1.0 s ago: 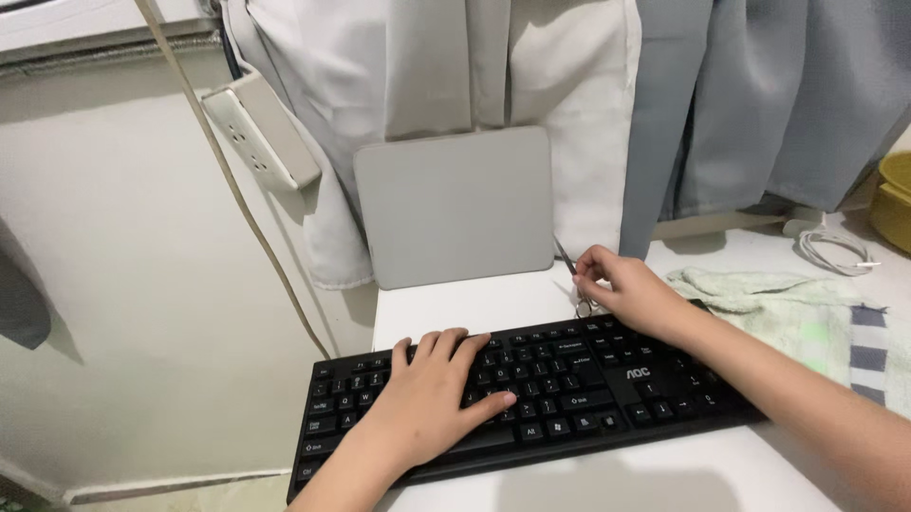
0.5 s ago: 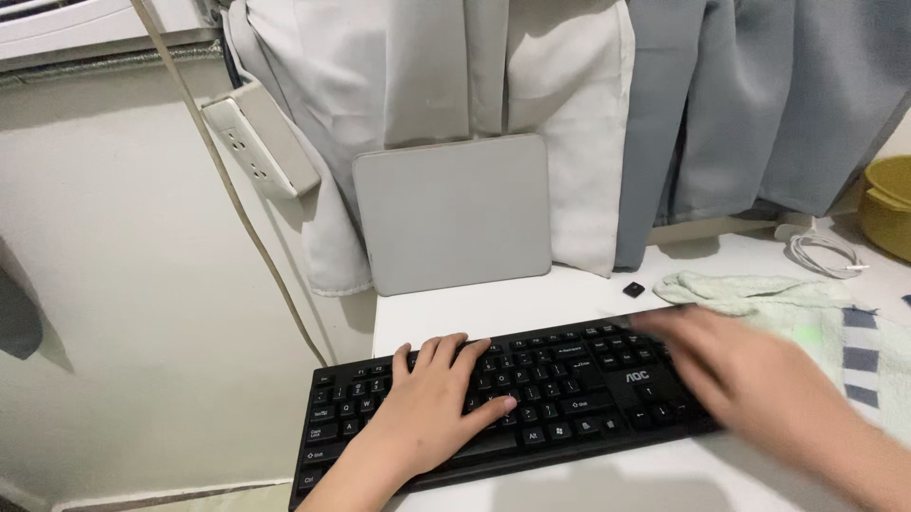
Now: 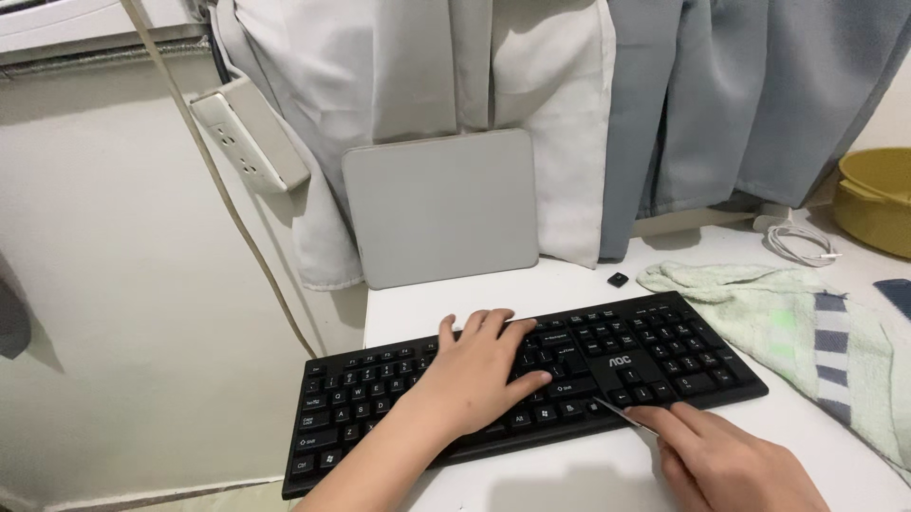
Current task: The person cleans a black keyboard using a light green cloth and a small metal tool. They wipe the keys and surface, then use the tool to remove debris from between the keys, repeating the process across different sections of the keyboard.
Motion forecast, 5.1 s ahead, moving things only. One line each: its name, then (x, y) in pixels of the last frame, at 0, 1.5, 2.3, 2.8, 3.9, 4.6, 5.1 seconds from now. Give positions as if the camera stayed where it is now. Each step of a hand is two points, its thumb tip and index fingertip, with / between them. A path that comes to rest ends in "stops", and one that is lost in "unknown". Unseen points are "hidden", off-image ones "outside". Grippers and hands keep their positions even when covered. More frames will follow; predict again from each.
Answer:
small metal scissors-like tool: (629, 418) (617, 426) (610, 426) stops
left hand: (546, 379)/(526, 323) (546, 436)/(550, 391) (554, 418)/(550, 401) (552, 418)/(551, 398) (557, 416)/(567, 394) (556, 415)/(566, 397) (556, 413)/(566, 388)
right hand: (671, 450)/(646, 412) (637, 442)/(648, 442) (621, 432)/(639, 445) (623, 428)/(645, 439) (622, 432)/(649, 452) (619, 426)/(639, 451) (617, 428)/(639, 436)

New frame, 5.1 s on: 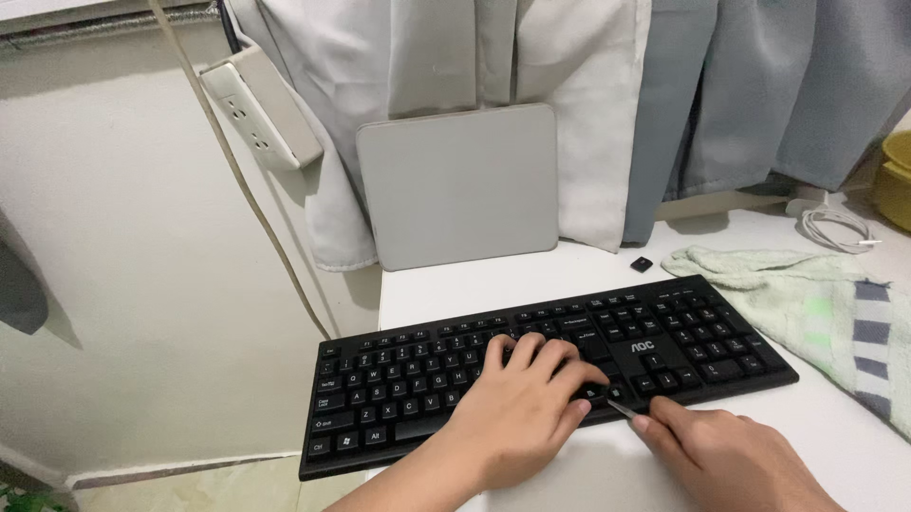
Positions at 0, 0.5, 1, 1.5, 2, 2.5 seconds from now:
small metal scissors-like tool: (631, 414) (622, 410) (623, 409) (623, 407) (619, 407) (628, 391)
right hand: (644, 421)/(665, 429) (632, 419)/(654, 444) (626, 404)/(659, 452) (626, 401)/(661, 442) (622, 409)/(658, 456) (633, 403)/(667, 402)

